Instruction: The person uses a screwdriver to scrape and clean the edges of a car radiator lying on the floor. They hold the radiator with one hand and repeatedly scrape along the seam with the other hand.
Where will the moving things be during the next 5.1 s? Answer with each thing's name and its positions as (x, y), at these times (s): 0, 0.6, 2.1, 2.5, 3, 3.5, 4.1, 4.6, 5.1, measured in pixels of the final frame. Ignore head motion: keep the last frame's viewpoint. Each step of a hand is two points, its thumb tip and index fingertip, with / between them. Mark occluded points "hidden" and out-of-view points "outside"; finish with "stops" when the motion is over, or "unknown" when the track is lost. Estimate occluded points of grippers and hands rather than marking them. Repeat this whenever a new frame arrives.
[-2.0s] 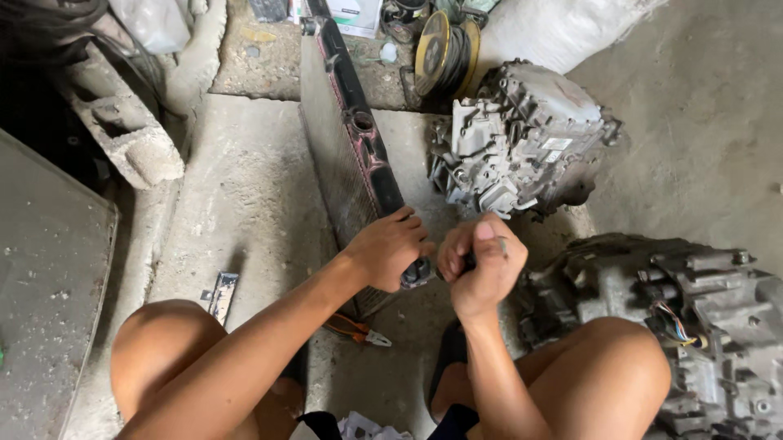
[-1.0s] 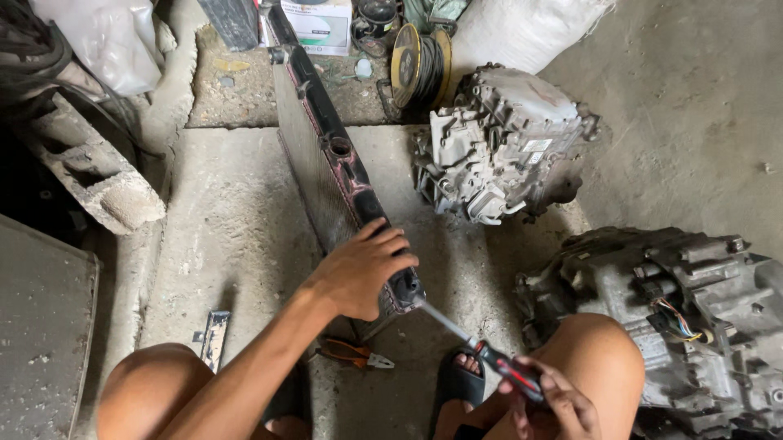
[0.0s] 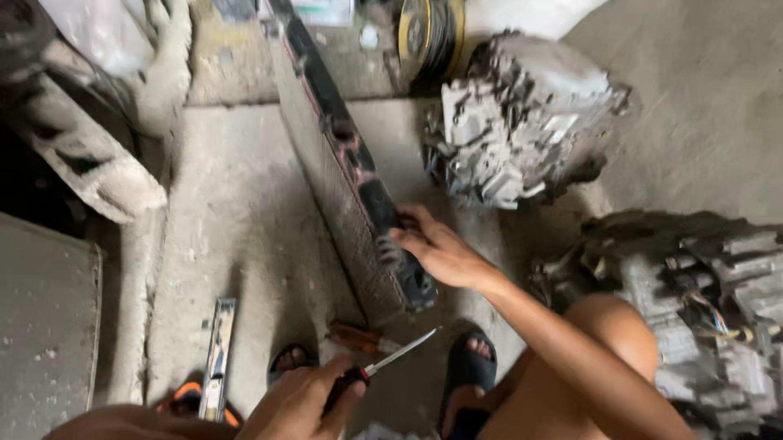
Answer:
car radiator with black tank: (341, 156) (339, 165) (343, 165) (340, 167) (340, 169) (334, 169) stops
screwdriver with red and black handle: (363, 374) (357, 383) (340, 322) (340, 326) (345, 322) (333, 334) (331, 349) (330, 348) (323, 348)
left hand: (355, 390)/(348, 383) (340, 405)/(347, 395) (336, 324)/(309, 353) (341, 330)/(310, 353) (339, 335)/(309, 353) (332, 337)/(311, 367) (331, 371)/(311, 396) (326, 360)/(305, 387) (321, 346)/(310, 357)
right hand: (395, 232)/(399, 208) (378, 230)/(386, 199) (376, 230)/(386, 199) (373, 232)/(385, 203) (374, 234)/(385, 205) (360, 230)/(374, 207) (355, 228)/(371, 207) (356, 229)/(371, 209) (347, 225)/(369, 203)

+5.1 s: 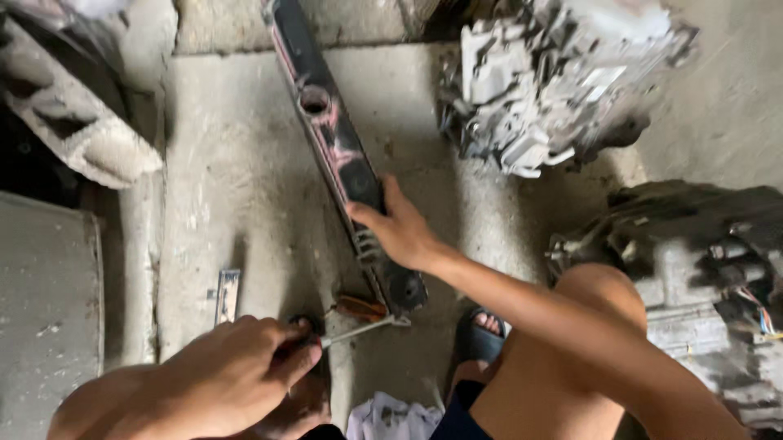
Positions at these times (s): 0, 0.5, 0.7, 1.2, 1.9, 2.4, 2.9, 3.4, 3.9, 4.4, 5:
car radiator with black tank: (328, 137) (335, 134) (336, 134) (331, 133) (344, 130) (337, 130) (350, 143) (326, 141) stops
screwdriver with red and black handle: (322, 343) (335, 346) (341, 335) (405, 336) (367, 396) (426, 343) (474, 180) (588, 299) (537, 359) (503, 385) (484, 288)
left hand: (318, 343)/(308, 350) (338, 368)/(304, 379) (330, 359)/(299, 394) (370, 379)/(359, 364) (364, 417)/(354, 404) (427, 379)/(413, 374) (491, 250)/(477, 219) (438, 290)/(418, 261) (435, 291)/(414, 263) (438, 310)/(414, 265) (425, 316)/(419, 267)
right hand: (348, 203)/(374, 174) (360, 204)/(374, 181) (363, 202)/(379, 176) (359, 201)/(377, 175) (399, 195)/(411, 182) (431, 218)/(422, 226) (511, 223)/(492, 224) (674, 315)/(675, 320) (588, 379)/(604, 371) (535, 410)/(552, 399) (490, 258)/(478, 271)

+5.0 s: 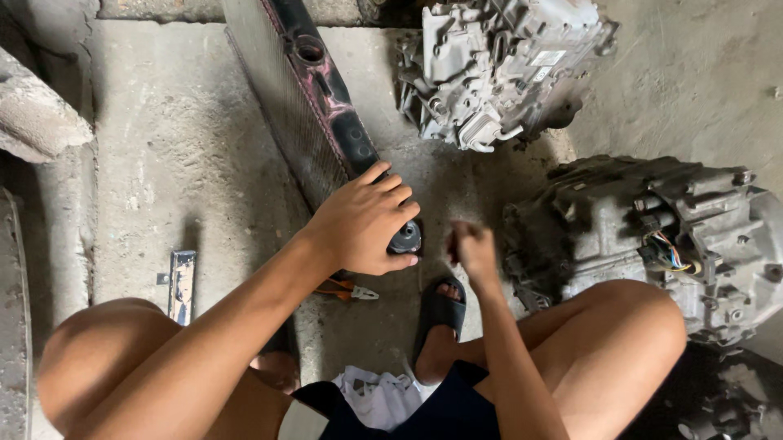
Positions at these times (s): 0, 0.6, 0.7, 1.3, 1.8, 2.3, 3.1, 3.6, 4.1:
screwdriver with red and black handle: (453, 248) (445, 266) (448, 264) (467, 236) (463, 237) (491, 176) (486, 275) (469, 280) (457, 260)
left hand: (410, 261)/(402, 217) (407, 255)/(403, 215) (406, 254)/(403, 214) (406, 256)/(403, 217) (408, 257)/(404, 217) (389, 270)/(402, 222) (395, 271)/(405, 217) (401, 269)/(403, 215) (371, 265)/(397, 218)
right hand: (457, 220)/(446, 233) (440, 250)/(480, 241) (443, 246)/(489, 243) (463, 222)/(489, 215) (457, 235)/(477, 222) (483, 179)/(499, 161) (611, 288)/(544, 300) (582, 311)/(513, 323) (565, 252)/(513, 271)

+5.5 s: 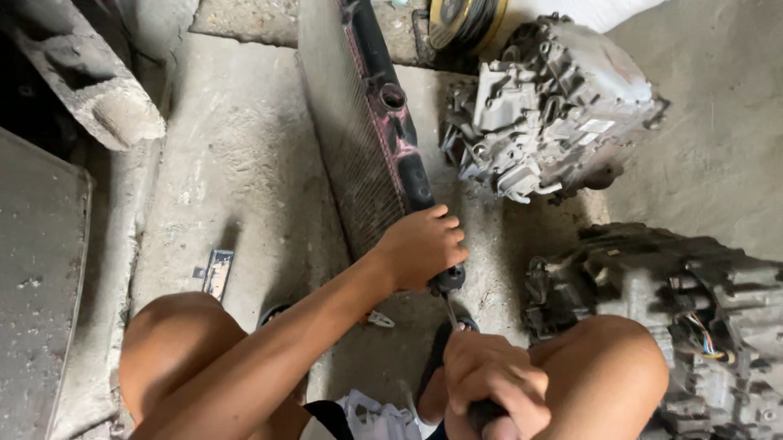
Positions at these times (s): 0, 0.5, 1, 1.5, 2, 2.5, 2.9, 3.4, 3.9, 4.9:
screwdriver with red and black handle: (466, 348) (492, 313) (490, 291) (492, 336) (526, 327) (523, 332) (518, 331) (522, 337) (523, 334) (524, 326)
left hand: (428, 278)/(448, 259) (430, 275)/(453, 261) (425, 276)/(447, 261) (412, 276)/(437, 259) (416, 277)/(447, 257) (413, 274)/(441, 258) stops
right hand: (504, 402)/(467, 388) (550, 328)/(497, 328) (546, 276)/(496, 290) (613, 379)/(536, 377) (662, 351)/(591, 358) (639, 382)/(570, 377) (628, 377)/(561, 378) (624, 375)/(583, 394) (619, 367)/(576, 390) (634, 357)/(580, 373)

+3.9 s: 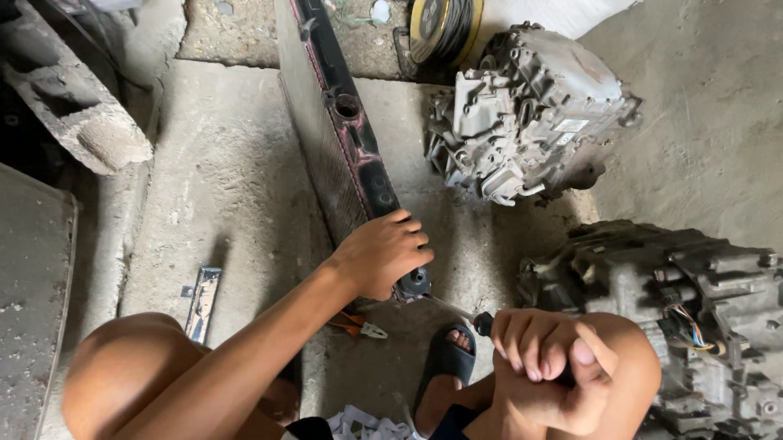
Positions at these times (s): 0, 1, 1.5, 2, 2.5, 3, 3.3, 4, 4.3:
screwdriver with red and black handle: (492, 328) (497, 321) (494, 324) (493, 326) (487, 334) (475, 332) (460, 308) (450, 294) (474, 330)
left hand: (385, 276)/(417, 262) (388, 274)/(414, 263) (391, 275)/(418, 263) (391, 274)/(418, 262) (390, 279)/(417, 264) (383, 282)/(409, 264) (385, 281)/(398, 271) (380, 282)/(396, 269) (377, 286)/(406, 267)
right hand: (584, 354)/(547, 381) (605, 345)/(553, 366) (603, 355)/(554, 375) (608, 360)/(556, 373) (578, 384)/(538, 390) (575, 376)/(524, 382) (556, 344)/(499, 353) (505, 268)/(469, 305) (583, 364)/(518, 374)

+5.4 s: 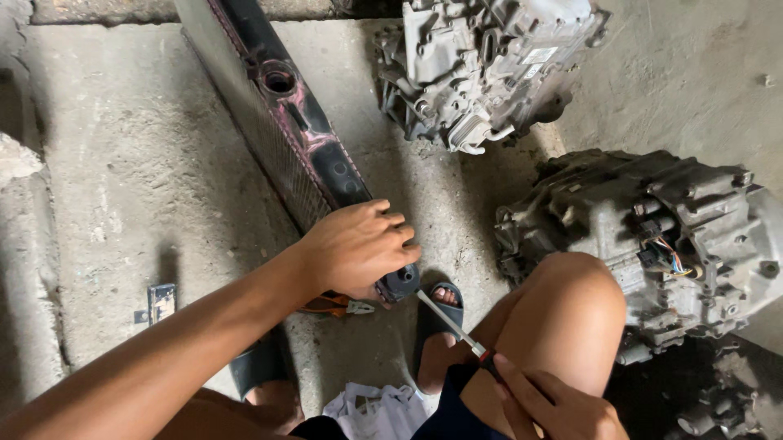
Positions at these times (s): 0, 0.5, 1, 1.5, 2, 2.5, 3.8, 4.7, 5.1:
screwdriver with red and black handle: (486, 357) (493, 352) (501, 353) (506, 355) (555, 400) (570, 398) (577, 412) (487, 301) (492, 310)
left hand: (381, 300)/(399, 254) (375, 276)/(395, 262) (379, 300)/(395, 263) (368, 293)/(400, 249) (364, 276)/(396, 255) (361, 277)/(399, 251) (362, 272)/(396, 249) stops
right hand: (502, 386)/(499, 355) (510, 380)/(503, 348) (538, 403)/(518, 366) (633, 386)/(565, 410) outside outside outside (563, 265)/(515, 291) (581, 276)/(525, 306)

